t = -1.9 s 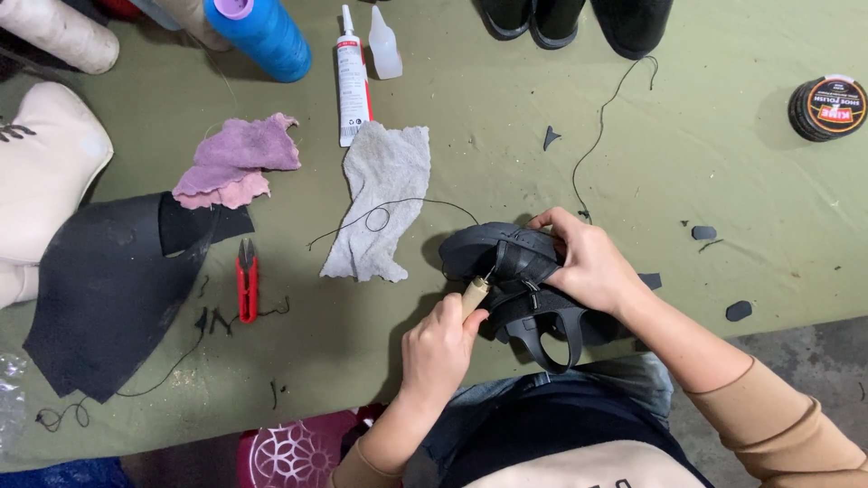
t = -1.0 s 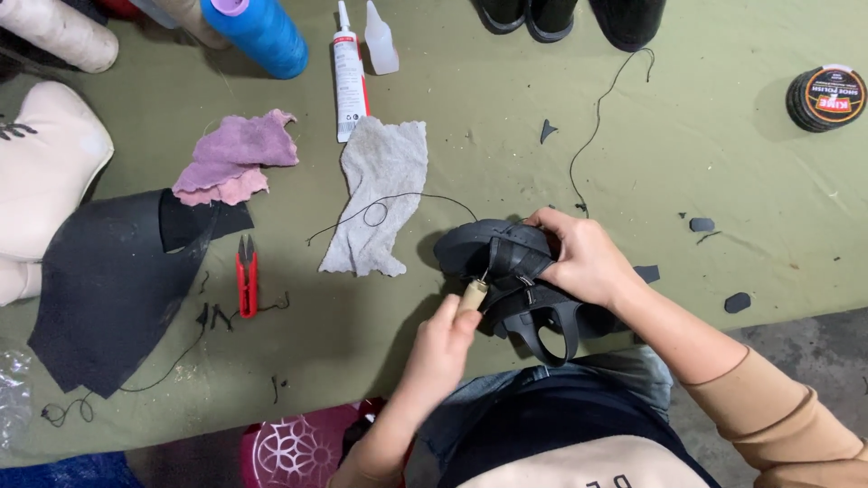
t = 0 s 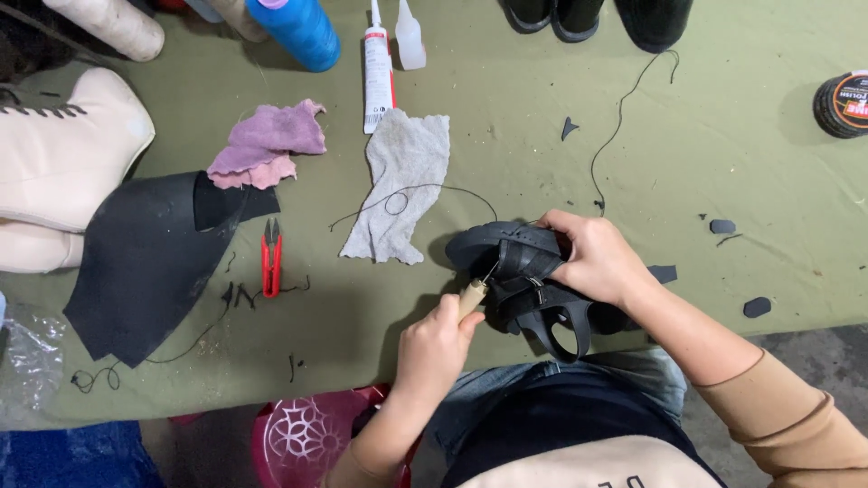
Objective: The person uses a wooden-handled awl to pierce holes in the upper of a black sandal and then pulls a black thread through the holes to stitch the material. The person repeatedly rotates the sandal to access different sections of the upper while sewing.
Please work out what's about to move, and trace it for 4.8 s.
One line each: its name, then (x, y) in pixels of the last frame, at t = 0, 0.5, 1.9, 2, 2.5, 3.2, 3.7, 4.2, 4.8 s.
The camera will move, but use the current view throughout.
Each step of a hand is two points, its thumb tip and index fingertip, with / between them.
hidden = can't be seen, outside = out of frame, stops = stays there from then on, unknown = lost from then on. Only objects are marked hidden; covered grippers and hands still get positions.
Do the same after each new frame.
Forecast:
black sandal: (529, 278) (528, 274) (530, 255) (533, 251) (539, 249) (550, 247) (555, 263) (552, 267) (557, 276)
wooden-handled awl: (472, 296) (459, 309) (456, 283) (461, 278) (410, 233) hidden hidden hidden hidden
left hand: (482, 317)/(458, 312) (466, 320)/(449, 316) (443, 287)/(461, 312) (448, 277)/(465, 306) (422, 248)/(402, 250) (503, 206)/(499, 216) (529, 203)/(525, 204) (513, 190)/(507, 203) (518, 209)/(519, 233)
right hand: (536, 267)/(537, 242) (547, 258)/(549, 239) (541, 231)/(525, 209) (543, 230)/(528, 207) (556, 230)/(541, 210) (570, 234)/(553, 222) (568, 237)/(550, 230) (579, 239)/(551, 240) (571, 234)/(547, 235)

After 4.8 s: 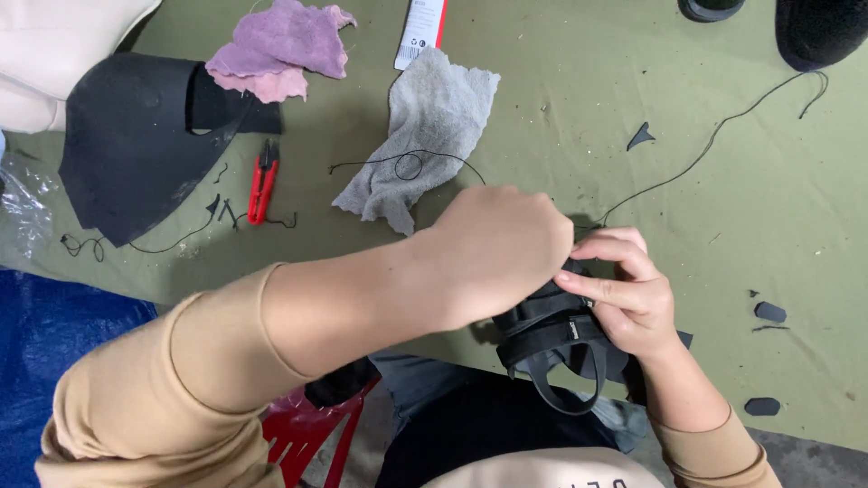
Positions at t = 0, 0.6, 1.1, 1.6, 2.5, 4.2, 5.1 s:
black sandal: (549, 328) (552, 303) (546, 293) (566, 302) (543, 294) (526, 369) (522, 364)
black thread: (448, 156) (449, 157) (451, 206) (521, 221) (674, 254) hidden (604, 254)
left hand: (533, 243)/(523, 271) (522, 250)/(514, 244) (419, 230)/(393, 237) unknown
right hand: (586, 285)/(557, 280) (577, 270)/(558, 258) (592, 265)/(563, 259) (615, 299)/(605, 302) (743, 270)/(694, 301) unknown

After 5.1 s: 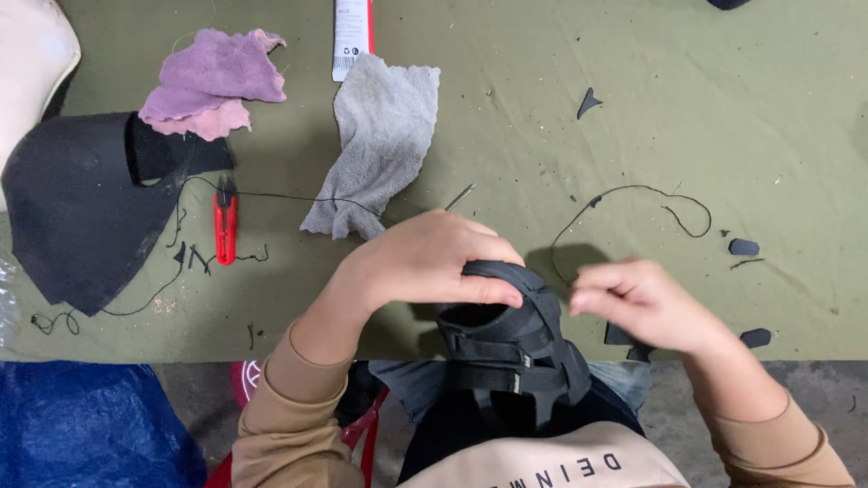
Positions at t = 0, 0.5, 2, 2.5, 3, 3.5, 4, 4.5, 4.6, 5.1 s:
black sandal: (513, 346) (505, 353) (504, 359) (505, 330) (513, 315) (534, 310) (527, 315) (513, 320) (514, 321) (505, 307)
black thread: (576, 220) (589, 238) (679, 311) (668, 262) (527, 279) (566, 262) (553, 270) (660, 264) stops
left hand: (520, 301)/(513, 284) (521, 312)/(526, 293) (510, 313)/(518, 300) (485, 298)/(509, 272) (511, 272)/(524, 251) (555, 258)/(528, 242) (534, 266)/(525, 241) (495, 290)/(506, 253) (497, 289)/(506, 251) (506, 265)/(504, 229)
right hand: (576, 308)/(563, 314) (656, 373)/(661, 387) outside/(853, 469) (795, 289)/(759, 278) (544, 264)/(538, 254) (572, 249)/(565, 245) (562, 253)/(559, 251) (554, 295)/(537, 278) (551, 297)/(544, 280) (543, 303)/(535, 293)

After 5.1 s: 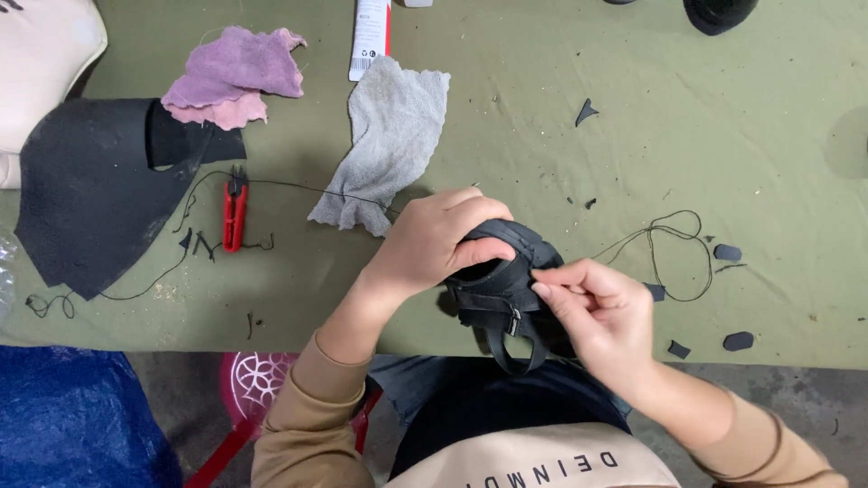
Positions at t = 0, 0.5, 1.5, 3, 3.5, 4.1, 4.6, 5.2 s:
black sandal: (509, 291) (505, 306) (513, 238) (507, 233) (514, 229) (512, 232) stops
left hand: (512, 250)/(511, 217) (496, 278)/(498, 237) (487, 194)/(493, 180) (477, 184)/(481, 179) (470, 169)/(469, 192) (475, 186)/(487, 180) (477, 181)/(490, 173) (470, 181)/(477, 178)
right hand: (544, 291)/(537, 280) (545, 309)/(539, 302) (548, 214)/(545, 208) (547, 202)/(546, 193) (545, 210)/(543, 207) (554, 210)/(556, 197) (551, 210)/(551, 202) (546, 215)/(548, 206)

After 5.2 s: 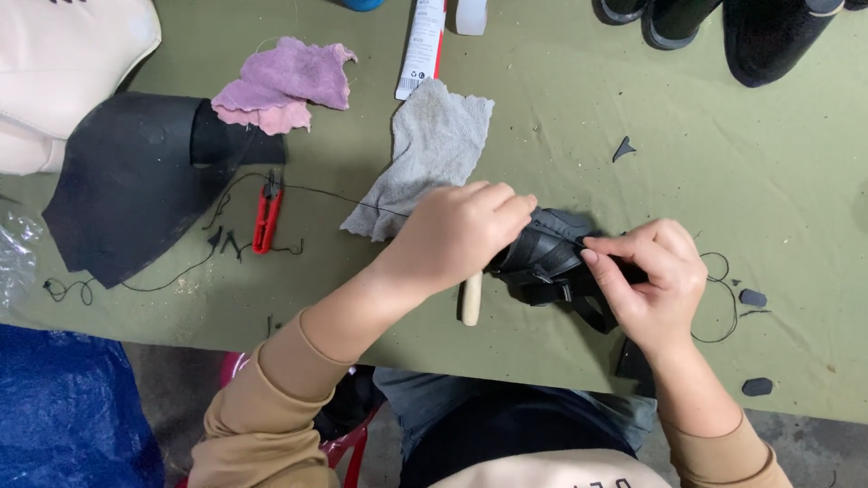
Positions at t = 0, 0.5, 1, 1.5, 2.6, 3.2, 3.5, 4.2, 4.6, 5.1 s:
black sandal: (549, 260) (545, 242) (583, 236) (622, 269) (632, 288) (590, 266) (583, 259) (571, 268) (590, 286) (596, 293)
wooden-handled awl: (472, 297) (471, 277) (423, 281) (280, 261) (129, 220) (503, 254) (484, 270) outside (289, 134) (551, 412)
black thread: (719, 281) (719, 281) (719, 281) (444, 239) (428, 271) (523, 281) (499, 274) (461, 208) (477, 184) (477, 184)
left hand: (519, 209)/(524, 207) (489, 297)/(457, 280) (425, 287)/(418, 259) (294, 250)/(297, 220) (177, 206)/(157, 189) (504, 278)/(508, 267) (484, 289)/(490, 288) (76, 117)/(27, 73) (322, 143)/(299, 115) (493, 425)/(510, 358)
right hand: (587, 248)/(590, 239) (574, 251)/(580, 178) (626, 215)/(631, 173) (655, 237)/(664, 184) (671, 267)/(654, 215) (634, 256)/(673, 206) (626, 251)/(665, 205) (603, 254)/(626, 197) (623, 265)/(635, 206) (624, 270)/(638, 212)

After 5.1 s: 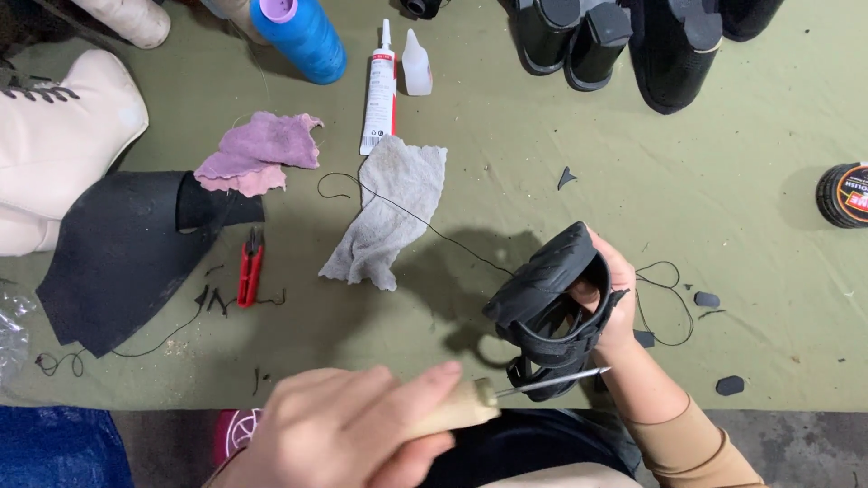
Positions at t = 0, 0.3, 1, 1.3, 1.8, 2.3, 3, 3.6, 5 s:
black sandal: (553, 309) (537, 305) (541, 285) (565, 286) (561, 286) (535, 260) (531, 266) (535, 295) (546, 309)
wooden-handled awl: (468, 403) (513, 359) (578, 342) (621, 340) (629, 339) (429, 311) (412, 267) (527, 347) (580, 355)
left hand: (435, 428)/(443, 366) (481, 384)/(489, 338) (566, 335)/(568, 340) (614, 337)/(618, 334) (620, 349)/(632, 331) (418, 341)/(425, 294) (421, 294)/(420, 273) (491, 370)/(511, 329) (565, 379)/(560, 355)
right hand: (573, 285)/(579, 231) (562, 292)/(576, 236) (566, 266)/(580, 222) (586, 257)/(589, 244) (583, 264)/(586, 230) (565, 251)/(590, 208) (558, 251)/(587, 206) (564, 275)/(575, 229) (582, 320)/(567, 238)

